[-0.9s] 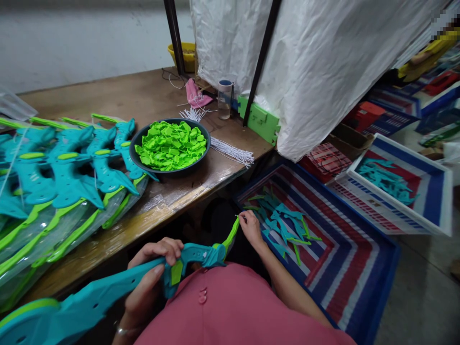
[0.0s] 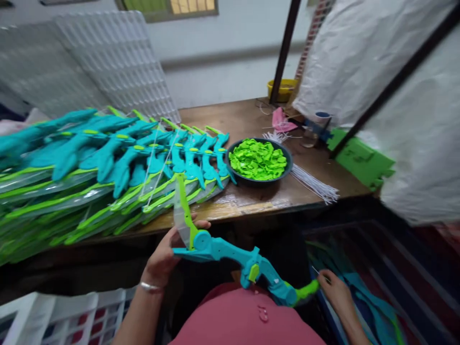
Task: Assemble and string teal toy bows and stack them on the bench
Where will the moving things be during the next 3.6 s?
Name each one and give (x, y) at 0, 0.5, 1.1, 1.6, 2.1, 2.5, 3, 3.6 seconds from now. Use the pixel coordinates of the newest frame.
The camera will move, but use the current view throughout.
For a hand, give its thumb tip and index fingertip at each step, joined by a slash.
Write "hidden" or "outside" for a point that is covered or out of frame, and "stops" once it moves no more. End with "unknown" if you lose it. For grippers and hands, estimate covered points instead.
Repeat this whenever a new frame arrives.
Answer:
teal and green toy bow: (250, 268) (234, 276) (196, 272) (180, 253) (168, 238) (197, 275) (217, 300) (199, 308)
white bow string: (316, 271) (313, 260) (159, 253) (156, 250) (138, 254) (152, 250) (175, 242) (196, 243)
left hand: (168, 250)/(193, 219) (167, 211)/(179, 209) (136, 247)/(183, 244) unknown
right hand: (319, 273)/(318, 276) (317, 262)/(315, 263) (179, 238)/(166, 250) (172, 241)/(160, 252) (164, 248)/(133, 252) (185, 237)/(164, 226) (210, 236)/(186, 249) (206, 258)/(193, 270)

